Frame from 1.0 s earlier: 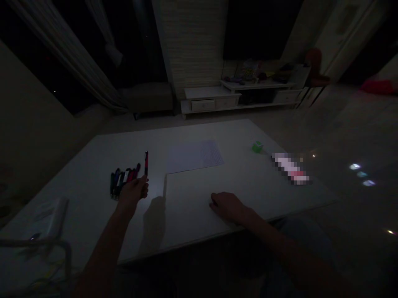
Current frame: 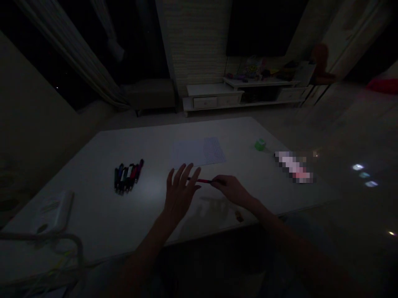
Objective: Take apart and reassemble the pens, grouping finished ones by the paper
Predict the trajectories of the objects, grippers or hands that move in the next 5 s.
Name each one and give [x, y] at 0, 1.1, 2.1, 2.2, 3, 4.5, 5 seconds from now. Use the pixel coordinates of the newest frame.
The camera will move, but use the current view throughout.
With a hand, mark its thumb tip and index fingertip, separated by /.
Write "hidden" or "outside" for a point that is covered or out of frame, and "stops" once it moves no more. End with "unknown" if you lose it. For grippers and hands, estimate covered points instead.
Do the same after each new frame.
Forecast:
red and black pen: [204, 180] [199, 180] [199, 182] [199, 182] [199, 182] [197, 185] [183, 182]
black pen grip section: hidden hidden hidden hidden hidden [208, 181] [219, 168]
left hand: [199, 185]/[199, 175] [196, 184]/[197, 183] [195, 185]/[196, 184] [195, 185]/[196, 184] [195, 186]/[196, 184] [197, 187]/[197, 186] [185, 185]/[187, 185]
right hand: [211, 183]/[210, 186] [210, 176]/[211, 184] [207, 180]/[208, 181] [207, 180]/[208, 181] [208, 180]/[210, 181] [209, 181]/[210, 180] [221, 170]/[221, 169]

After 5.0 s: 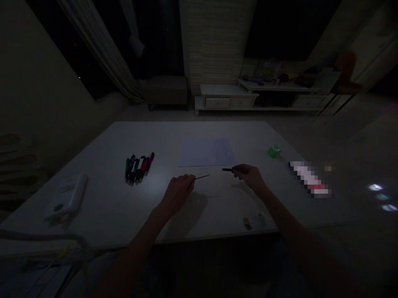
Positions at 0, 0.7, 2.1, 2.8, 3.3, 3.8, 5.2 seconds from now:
red and black pen: [192, 180] [199, 185] hidden [207, 186] stops
black pen grip section: [229, 170] [218, 175] stops
thin pen ink refill: [201, 177] [209, 183] [219, 181] [218, 180] [218, 180] [217, 182] [217, 186]
left hand: [194, 183]/[195, 183] [199, 187]/[200, 188] [214, 195]/[216, 193] [157, 185]/[156, 185] [182, 190]/[183, 186] [203, 188]/[207, 187] [204, 190]/[208, 188]
right hand: [232, 173]/[231, 171] [218, 181]/[219, 182] [230, 178]/[229, 179] [269, 179]/[267, 178] [252, 179]/[251, 178] [226, 184]/[226, 185] [226, 186]/[225, 187]

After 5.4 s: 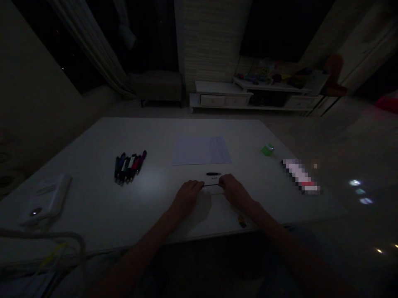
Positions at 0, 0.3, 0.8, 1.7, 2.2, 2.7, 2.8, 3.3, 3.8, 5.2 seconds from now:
red and black pen: [201, 186] [201, 186] [192, 186] [190, 186] [191, 186] [190, 186] [190, 186] [186, 185] [191, 185] [204, 184]
thin pen ink refill: [211, 185] [210, 185] [207, 183] [207, 183] [207, 184] [206, 183] [205, 182] [201, 181] [204, 182] hidden
right hand: [221, 185]/[219, 187] [219, 186]/[216, 185] [215, 188]/[212, 180] [213, 183]/[210, 183] [212, 185]/[210, 184] [217, 176]/[216, 171] [217, 176]/[216, 172] [215, 183]/[216, 182] stops

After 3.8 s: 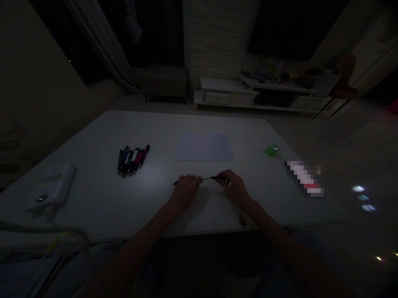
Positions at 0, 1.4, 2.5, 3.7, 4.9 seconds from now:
red and black pen: [193, 180] [206, 180] [206, 179] [209, 187] [251, 167]
white sheet of paper: [204, 147] [204, 147] [204, 147] [204, 147] [209, 166]
left hand: [198, 184]/[201, 184] [204, 183]/[208, 180] [202, 182]/[207, 178] [207, 188]/[211, 178] [200, 200]/[202, 186]
right hand: [217, 181]/[217, 179] [217, 181]/[217, 179] [218, 177]/[220, 187] [212, 189]/[212, 187] [264, 155]/[259, 169]

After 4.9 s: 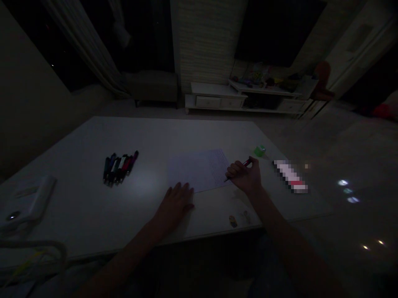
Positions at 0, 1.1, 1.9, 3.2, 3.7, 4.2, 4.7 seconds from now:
red and black pen: [239, 169] [233, 178] [235, 177] [232, 161] stops
white sheet of paper: [199, 171] [201, 174] [201, 174] [193, 155] stops
red and black pen: [127, 166] [127, 166] [127, 166] [127, 166] [126, 166] [126, 167] [142, 158]
left hand: [191, 205]/[193, 191] [190, 206]/[194, 194] [190, 206]/[194, 194] [182, 183]/[182, 173] [143, 165]/[141, 164] [124, 177]/[122, 178] [143, 169]/[142, 173]
right hand: [250, 156]/[247, 170] [220, 178]/[218, 180] [223, 176]/[221, 175] [234, 164]/[235, 162] [233, 162]/[235, 161] [234, 161]/[234, 162] [225, 164]/[225, 165]

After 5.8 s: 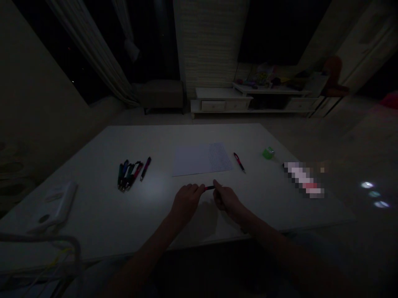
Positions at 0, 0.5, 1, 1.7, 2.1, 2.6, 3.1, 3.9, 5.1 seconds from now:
red and black pen: [206, 189] [206, 191] [209, 192] [202, 187] [202, 188] [203, 187] [203, 187] [203, 185] [197, 186]
left hand: [203, 193]/[204, 189] [206, 192]/[207, 195] [207, 191]/[207, 201] [200, 191]/[201, 190] [200, 191]/[202, 191] [200, 191]/[202, 190] [200, 191]/[201, 190] [201, 190]/[205, 183] [195, 189]/[196, 190]

